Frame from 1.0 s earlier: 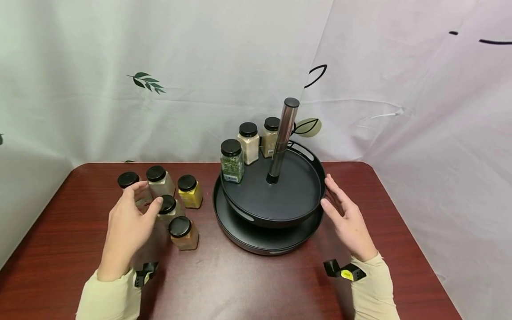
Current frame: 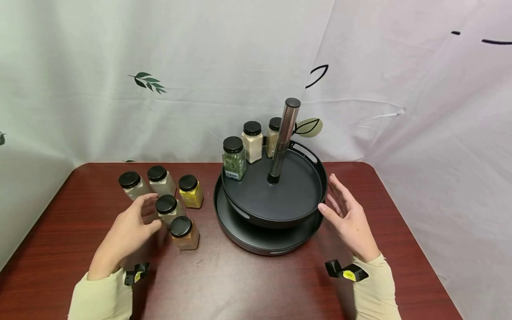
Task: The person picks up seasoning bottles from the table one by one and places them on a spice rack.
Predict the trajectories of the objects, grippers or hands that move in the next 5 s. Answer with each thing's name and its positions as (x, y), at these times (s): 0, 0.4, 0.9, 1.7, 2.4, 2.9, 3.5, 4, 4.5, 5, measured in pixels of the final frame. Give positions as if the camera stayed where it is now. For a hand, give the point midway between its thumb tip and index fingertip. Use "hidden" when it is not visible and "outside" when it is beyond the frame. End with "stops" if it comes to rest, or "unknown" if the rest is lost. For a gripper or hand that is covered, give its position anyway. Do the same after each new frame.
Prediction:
beige spice jar with black lid: (171, 212) (171, 212) (171, 212) (171, 211) (167, 207) (164, 201) (162, 191) (168, 181) (184, 173) (205, 168)
left hand: (151, 210) (159, 212) (162, 212) (162, 212) (160, 206) (155, 200) (153, 189) (161, 179) (177, 170) (200, 165)

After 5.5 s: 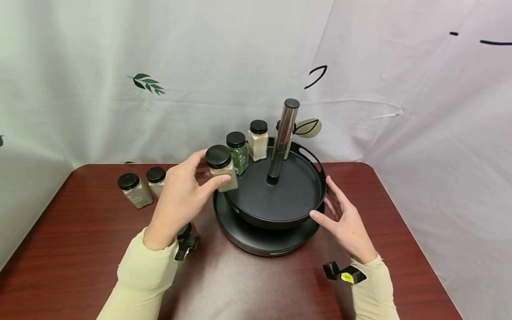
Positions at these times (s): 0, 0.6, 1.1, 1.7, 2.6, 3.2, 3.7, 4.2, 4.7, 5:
beige spice jar with black lid: (222, 168) (232, 170) (235, 174) (234, 177) (232, 171) stops
left hand: (219, 166) (230, 169) (232, 171) (231, 175) (206, 170) (180, 179) (172, 183) (170, 195) (172, 208) (174, 219)

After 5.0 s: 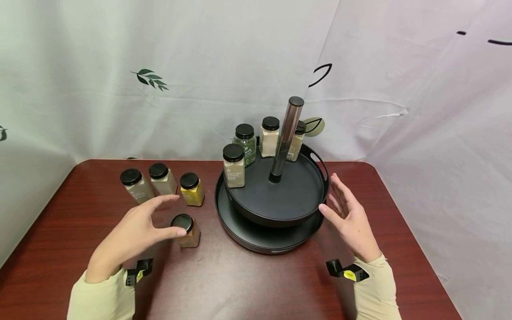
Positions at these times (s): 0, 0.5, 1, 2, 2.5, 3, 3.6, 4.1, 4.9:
orange-brown spice jar with black lid: (186, 231) (186, 231) (186, 231) (186, 231) (186, 229) (185, 223) (183, 214) (184, 205) (197, 181)
left hand: (176, 214) (178, 230) (179, 235) (180, 234) (181, 230) (181, 223) (176, 211) (178, 204) (192, 178)

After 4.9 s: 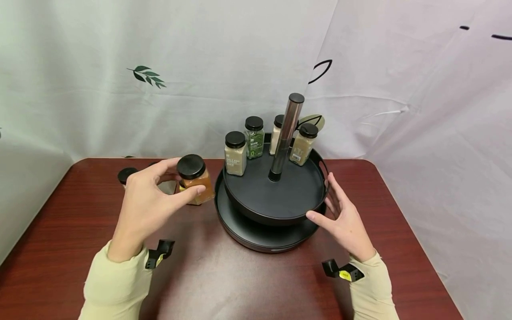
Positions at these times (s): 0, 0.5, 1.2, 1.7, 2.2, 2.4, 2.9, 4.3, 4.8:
orange-brown spice jar with black lid: (196, 180) (212, 167) (240, 168) (241, 175) (241, 180) (241, 179) (242, 174) stops
left hand: (192, 177) (208, 165) (237, 164) (239, 172) (238, 176) (238, 177) (226, 176) (116, 167) (110, 178)

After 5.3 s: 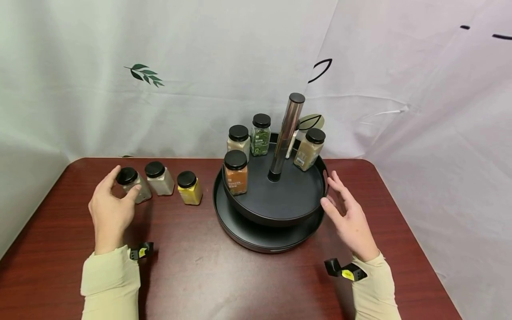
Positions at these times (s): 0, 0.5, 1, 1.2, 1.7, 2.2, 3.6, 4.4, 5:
gray spice jar with black lid: (134, 185) (134, 185) (134, 185) (134, 185) (135, 185) (133, 187) (119, 176) (147, 171) (184, 168)
left hand: (118, 176) (118, 177) (116, 177) (116, 178) (119, 180) (117, 185) (108, 172) (136, 168) (174, 165)

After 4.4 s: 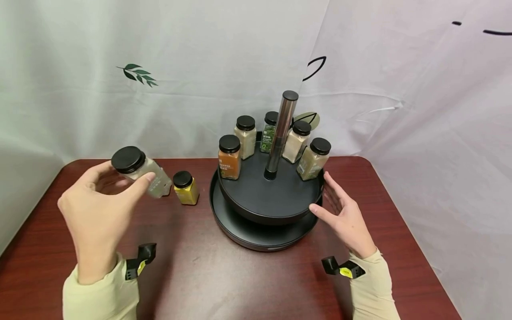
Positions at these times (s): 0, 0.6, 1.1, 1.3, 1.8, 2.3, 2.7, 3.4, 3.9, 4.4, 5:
gray spice jar with black lid: (140, 171) (177, 167) (211, 166) (222, 167) (237, 175) (238, 179) (239, 181) (240, 183) (236, 181) stops
left hand: (130, 168) (169, 165) (204, 163) (216, 165) (233, 173) (235, 178) (236, 181) (236, 182) (219, 177) (191, 170) (184, 169)

